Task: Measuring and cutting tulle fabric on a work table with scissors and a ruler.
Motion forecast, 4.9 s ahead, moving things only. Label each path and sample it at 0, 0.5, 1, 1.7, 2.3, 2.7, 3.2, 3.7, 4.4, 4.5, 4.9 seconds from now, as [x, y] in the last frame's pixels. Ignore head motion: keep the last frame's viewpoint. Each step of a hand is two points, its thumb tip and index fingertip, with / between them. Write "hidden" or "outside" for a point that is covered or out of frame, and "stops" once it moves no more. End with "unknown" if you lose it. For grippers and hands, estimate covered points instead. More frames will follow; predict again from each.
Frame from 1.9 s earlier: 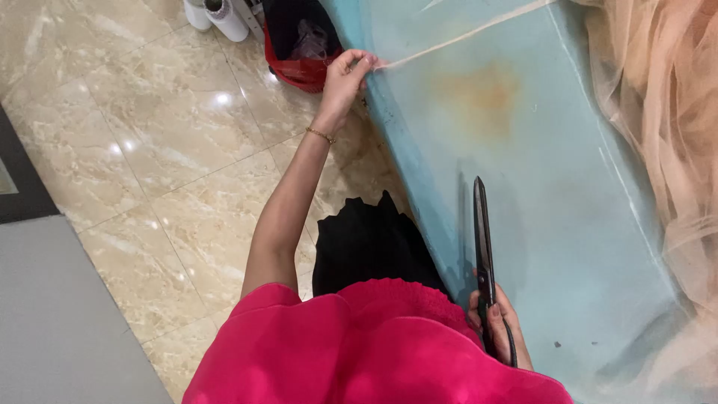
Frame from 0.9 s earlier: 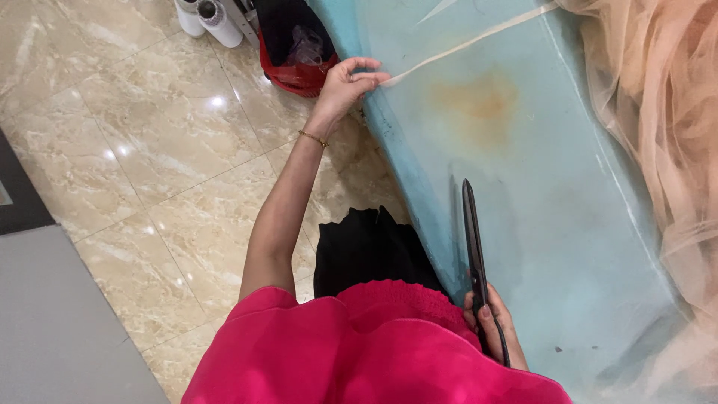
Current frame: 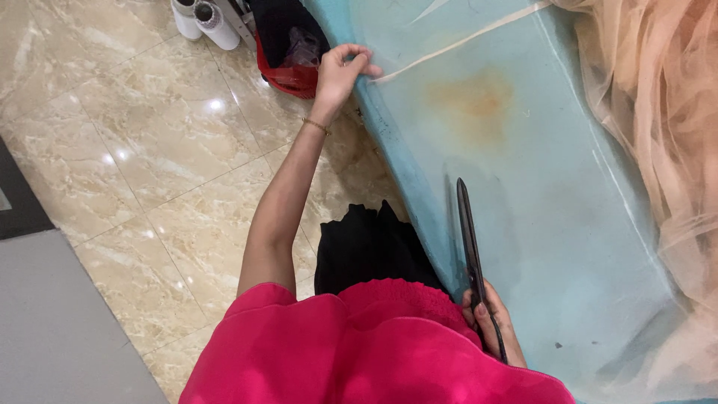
peach tulle fabric: [626, 157] [622, 164] [622, 164] [622, 164] [617, 167] [617, 169] [631, 187] stops
left hand: [365, 53]/[369, 52] [361, 65]/[347, 51] [374, 106]/[373, 93] [369, 109]/[379, 105] [375, 99]/[373, 93] [375, 97]/[374, 93] [375, 102]/[384, 94] [382, 99]/[382, 85] [398, 154]/[397, 115] [407, 164]/[411, 124] [407, 171]/[414, 126]
right hand: [479, 301]/[469, 276] [477, 301]/[465, 276] [472, 301]/[464, 276] [468, 304]/[467, 272] [462, 302]/[464, 271] [460, 301]/[462, 270] [460, 300]/[462, 270] [458, 303]/[461, 273] [469, 301]/[468, 268] [471, 299]/[470, 270] [479, 313]/[478, 283]

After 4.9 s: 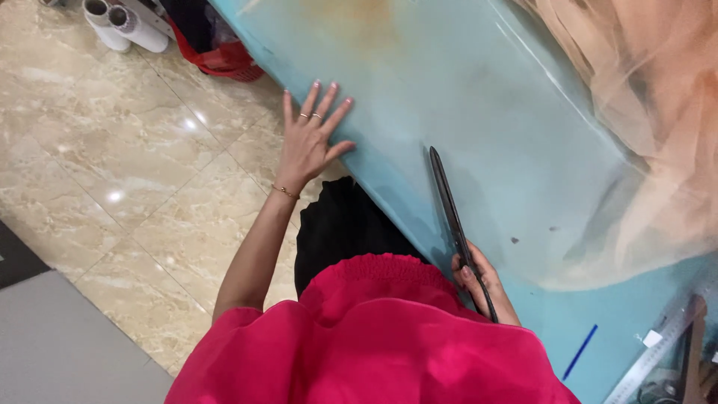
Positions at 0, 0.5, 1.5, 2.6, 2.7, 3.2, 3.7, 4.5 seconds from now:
large black tailor's scissors: [461, 241] [484, 261] [537, 306] [529, 288] [529, 287] [568, 331] [528, 287] [517, 271]
left hand: [357, 146]/[350, 98] [381, 180]/[379, 143] [420, 216]/[426, 175] [434, 254]/[432, 223] stops
right hand: [463, 269]/[460, 238] [485, 285]/[470, 267] [552, 328]/[523, 290] [543, 314]/[516, 278] [542, 311]/[517, 274] [595, 349]/[554, 311] [542, 306]/[518, 272] [522, 289]/[507, 257]

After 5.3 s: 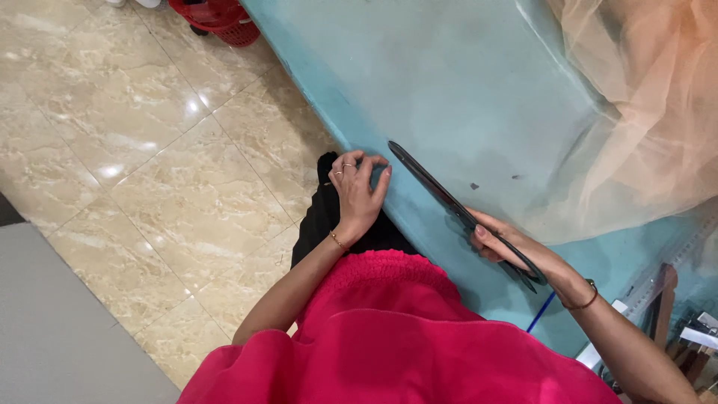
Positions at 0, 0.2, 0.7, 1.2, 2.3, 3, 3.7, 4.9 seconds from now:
large black tailor's scissors: [467, 218] [467, 222] [451, 208] [441, 194] [422, 166] [408, 150] [406, 145] [380, 117]
peach tulle fabric: [595, 101] [596, 99] [583, 96] [571, 89] [556, 63] [549, 47] [548, 42] [520, 18]
left hand: [388, 171]/[382, 164] [378, 165]/[372, 158] [384, 158]/[373, 151] [382, 153]/[379, 154] [359, 128]/[355, 128] [345, 120]/[342, 119] [343, 118]/[342, 118] [325, 68]/[317, 72]
right hand: [473, 229]/[458, 207] [472, 231]/[457, 211] [459, 215]/[440, 201] [445, 200]/[429, 199] [423, 172]/[410, 172] [411, 158]/[404, 166] [406, 150]/[395, 152] [380, 118]/[372, 127]

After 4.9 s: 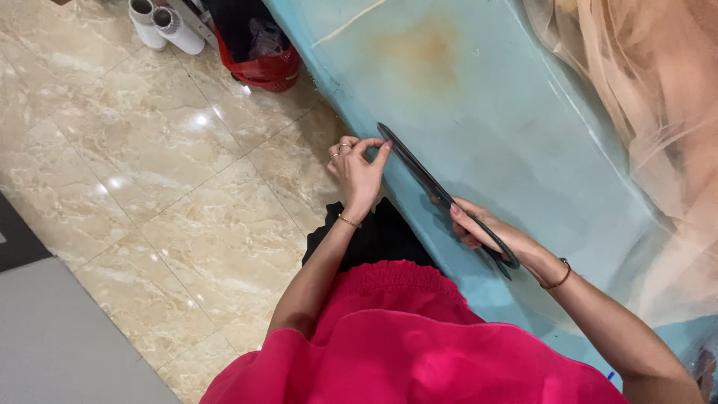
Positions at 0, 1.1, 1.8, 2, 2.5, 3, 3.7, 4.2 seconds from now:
large black tailor's scissors: [445, 200] [406, 149] [384, 117] [378, 112] [371, 102] [375, 106] [376, 110] [426, 185]
peach tulle fabric: [606, 137] [582, 95] [567, 80] [567, 80] [568, 80] [566, 82] [565, 102] [644, 238]
left hand: [391, 146]/[381, 147] [385, 151]/[380, 150] [355, 122]/[349, 122] [308, 53]/[304, 55] [308, 51]/[308, 53] [307, 54]/[308, 55] [316, 55]/[313, 57] [305, 53]/[305, 55]
right hand: [449, 206]/[434, 203] [418, 163]/[410, 171] [395, 133]/[383, 142] [389, 129]/[381, 139] [381, 120]/[372, 134] [386, 125]/[378, 139] [377, 129]/[376, 137] [423, 221]/[427, 199]

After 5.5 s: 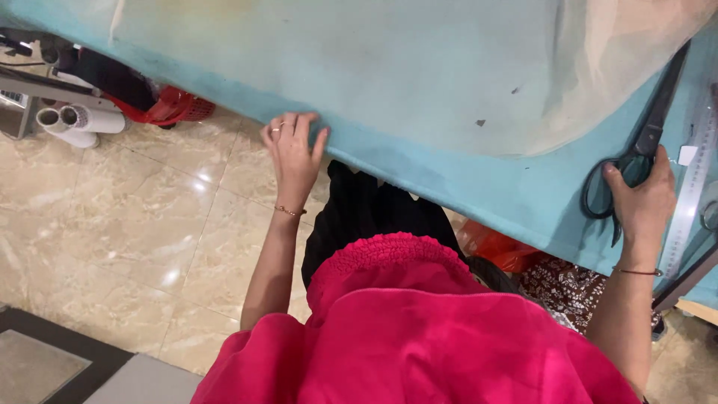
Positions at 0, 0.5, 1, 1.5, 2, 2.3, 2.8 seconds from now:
large black tailor's scissors: [648, 140] [647, 124] [629, 227] stops
peach tulle fabric: [538, 56] [538, 56] [538, 56] [538, 56] [538, 56] outside outside
left hand: [327, 129]/[315, 119] [274, 158]/[255, 144] [376, 149]/[372, 123] [355, 139]/[359, 118] [171, 96]/[147, 86] [193, 82]/[184, 74] [217, 92]/[226, 89]
right hand: [611, 175]/[663, 156] [612, 165]/[656, 143] [485, 158]/[496, 134] [423, 161]/[431, 137] [353, 172]/[357, 153] [287, 167]/[283, 152] [261, 114]/[235, 112]

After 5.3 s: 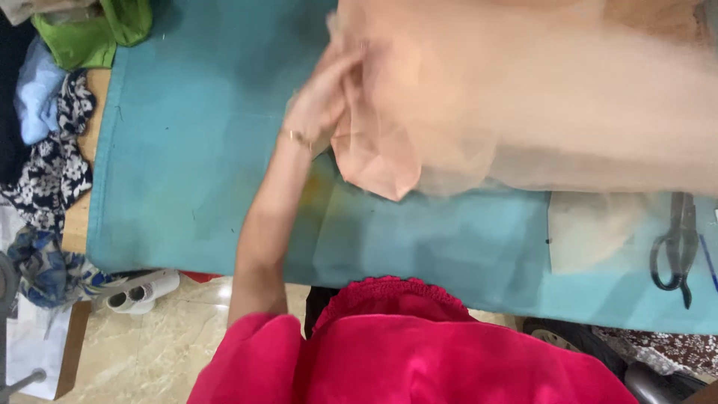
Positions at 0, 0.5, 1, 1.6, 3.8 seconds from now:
peach tulle fabric: [482, 101] [492, 132] outside [485, 48] [403, 96]
left hand: [360, 48]/[366, 24] [339, 222]/[354, 218] outside [214, 36]/[228, 26] [207, 29]/[213, 38]

